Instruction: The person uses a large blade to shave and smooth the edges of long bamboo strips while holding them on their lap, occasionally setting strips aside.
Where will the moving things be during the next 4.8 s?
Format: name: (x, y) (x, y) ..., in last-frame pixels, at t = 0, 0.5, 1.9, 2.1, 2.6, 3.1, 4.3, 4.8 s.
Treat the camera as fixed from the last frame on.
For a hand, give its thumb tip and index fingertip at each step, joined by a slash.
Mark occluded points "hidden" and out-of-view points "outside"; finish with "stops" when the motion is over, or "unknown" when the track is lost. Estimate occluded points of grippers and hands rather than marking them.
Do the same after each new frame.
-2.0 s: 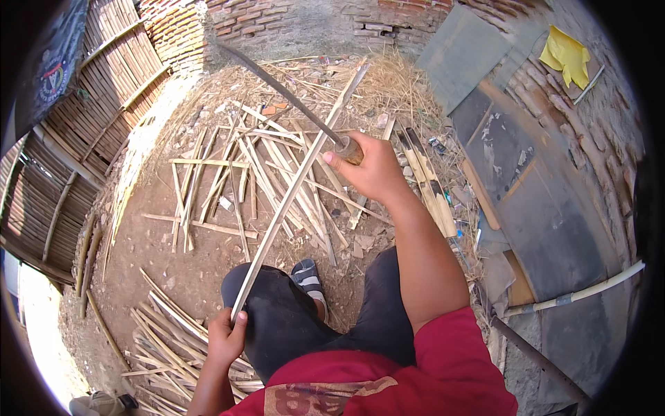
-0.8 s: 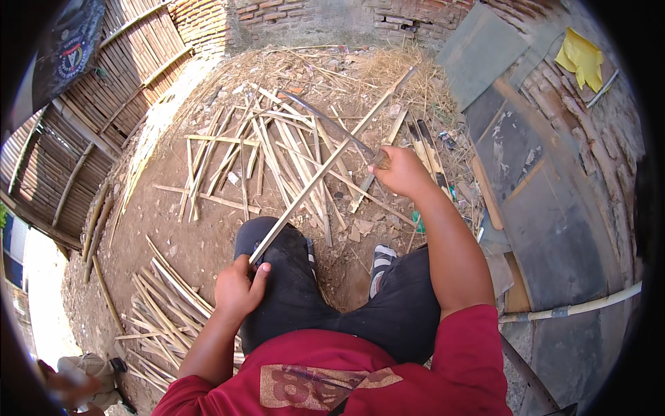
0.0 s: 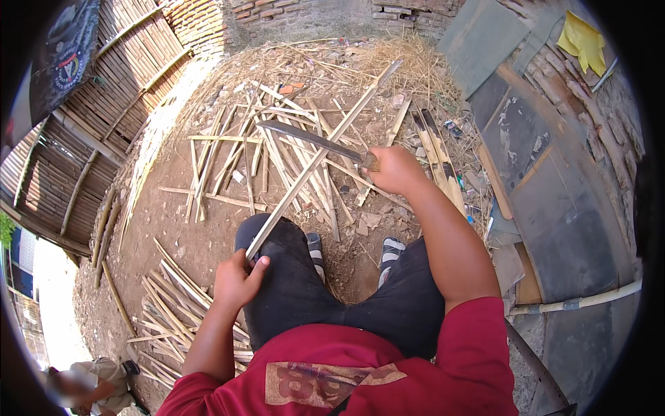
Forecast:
machete with wooden handle: (317, 140) (312, 169) (289, 203) (315, 167) (312, 162) (297, 187) (307, 180) (287, 221)
long pale bamboo strip: (321, 154) (312, 182) (308, 188) (306, 183) (305, 186) (298, 188) (309, 203) (306, 200)
left hand: (268, 259)/(247, 268) (253, 287)/(235, 300) (245, 297)/(228, 306) (246, 294)/(232, 303) (242, 294)/(227, 301) (235, 295)/(230, 302) (240, 300)/(226, 309) (241, 301)/(230, 308)
right hand: (369, 171)/(373, 159) (365, 191)/(366, 174) (348, 200)/(350, 187) (366, 184)/(366, 173) (363, 184)/(364, 169) (353, 202)/(350, 181) (356, 202)/(360, 184) (346, 218)/(341, 200)

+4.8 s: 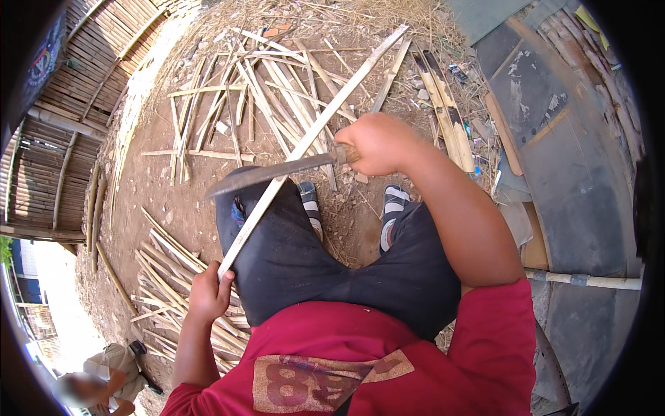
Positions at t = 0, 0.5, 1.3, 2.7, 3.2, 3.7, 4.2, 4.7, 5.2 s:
machete with wooden handle: (283, 168) (337, 92) (384, 74) (334, 98) (294, 139) (294, 139) (323, 111) (290, 136) (283, 175)
long pale bamboo strip: (306, 144) (321, 140) (317, 136) (319, 143) (323, 143) (312, 140) (324, 132) (316, 129) (316, 137)
right hand: (355, 165)/(348, 143) (389, 137)/(387, 123) (405, 115)/(410, 100) (395, 134)/(406, 113) (366, 158)/(362, 137) (375, 155)/(357, 135) (390, 144)/(378, 123) (369, 158)/(360, 143) (361, 158)/(354, 143)

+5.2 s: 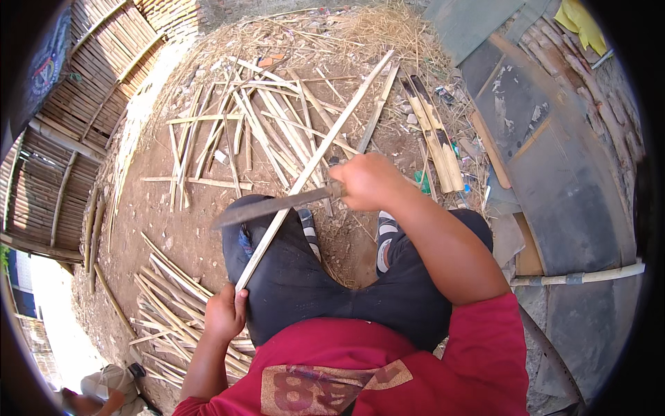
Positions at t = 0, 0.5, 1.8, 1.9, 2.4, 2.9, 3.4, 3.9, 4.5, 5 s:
machete with wooden handle: (281, 204) (355, 105) (282, 191) (302, 163) (274, 183) (293, 181) (313, 159) (331, 103) (383, 76) (358, 87)
long pale bamboo strip: (310, 167) (324, 173) (313, 167) (312, 170) (308, 160) (322, 167) (312, 171) (318, 163) (323, 172) (330, 165)
left hand: (245, 290)/(234, 299) (244, 284)/(230, 291) (253, 285)/(238, 291) (255, 284)/(241, 289) (247, 288)/(235, 294) (248, 288)/(235, 292) (242, 290)/(237, 293) (244, 287)/(236, 290) (240, 285)/(233, 284) (239, 289)/(233, 286)
right hand: (351, 185)/(345, 171) (394, 145)/(392, 130) (348, 188)/(342, 171) (362, 178)/(360, 161) (347, 185)/(340, 165) (364, 179)/(357, 161) (372, 175)/(374, 159) (385, 152)/(385, 140) (411, 130)/(410, 119) (399, 144)/(404, 126)

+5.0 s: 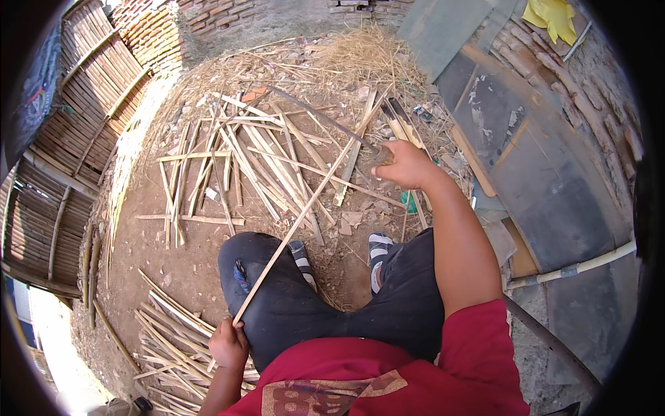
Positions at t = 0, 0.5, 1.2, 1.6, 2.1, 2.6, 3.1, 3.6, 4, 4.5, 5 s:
machete with wooden handle: (330, 122) (333, 127) (311, 153) (292, 187) (356, 114) (358, 122) (360, 129) (401, 87) (288, 203) (328, 149) (262, 179)
long pale bamboo strip: (313, 199) (312, 199) (313, 200) (306, 202) (305, 206) (303, 216) (301, 222) (304, 200) (287, 216) (303, 218) (298, 155)
left hand: (238, 323)/(233, 320) (238, 323)/(233, 321) (237, 324)/(232, 322) (233, 324)/(232, 325) (222, 331)/(218, 340) (219, 329)/(212, 340) (216, 330)/(209, 340) (230, 331)/(228, 345) (228, 333)/(229, 350) (232, 325)/(232, 343) (268, 286)/(259, 293)
right hand: (374, 172)/(378, 153) (382, 172)/(388, 149) (371, 185)/(369, 163) (359, 187)/(359, 167) (407, 147)/(412, 136) (415, 148)/(419, 138) (418, 154)/(421, 143) (418, 141)/(427, 134) (354, 204)/(349, 183) (380, 182)/(376, 165) (344, 183)/(344, 168)

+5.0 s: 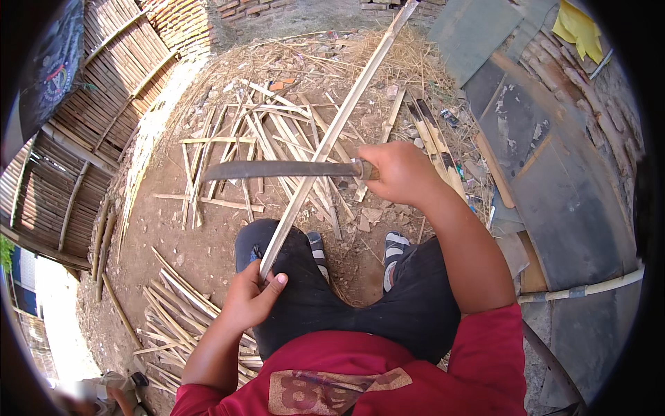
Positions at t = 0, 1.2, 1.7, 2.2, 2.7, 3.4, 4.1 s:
machete with wooden handle: (288, 168) (290, 182) (291, 173) (330, 132) (292, 206) (299, 187) (299, 184)
long pale bamboo strip: (325, 148) (364, 118) (355, 115) (361, 123) (319, 179) (321, 204) (324, 206)
left hand: (283, 275)/(273, 282) (312, 233)/(287, 226) (308, 235)/(284, 232) (309, 236)/(281, 233) (256, 289)/(249, 295) (254, 304)/(245, 311) (250, 302)/(241, 307)
right hand: (369, 179)/(370, 164) (364, 193)/(365, 176) (369, 184)/(371, 171) (388, 176)/(389, 163) (364, 218)/(362, 204) (352, 215)/(348, 204) (369, 198)/(362, 181)

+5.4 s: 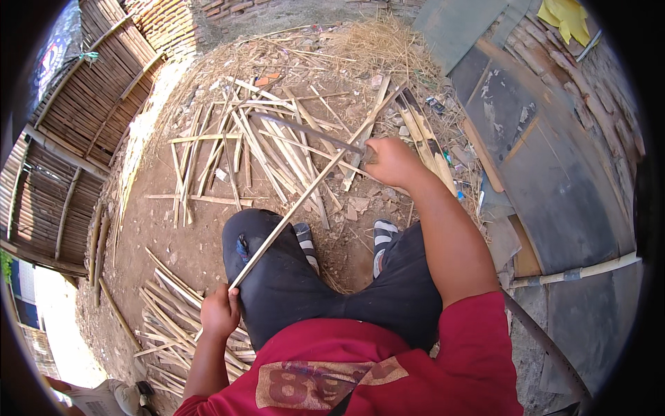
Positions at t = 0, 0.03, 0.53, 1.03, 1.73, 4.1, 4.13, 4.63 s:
machete with wooden handle: (314, 133) (302, 152) (368, 102) (427, 90) (391, 88) hidden hidden (293, 176)
long pale bamboo strip: (314, 186) (315, 187) (317, 184) (183, 249) hidden hidden hidden hidden
left hand: (235, 289)/(228, 294) (235, 290)/(228, 295) (235, 288)/(230, 299) (193, 295)/(203, 306) (221, 288)/(212, 291) unknown
right hand: (374, 169)/(375, 154) (366, 176)/(368, 159) (403, 146)/(404, 135) (413, 125)/(421, 129) (390, 133)/(399, 134) (315, 213)/(322, 210) (316, 213)/(322, 211) (315, 201)/(322, 196)

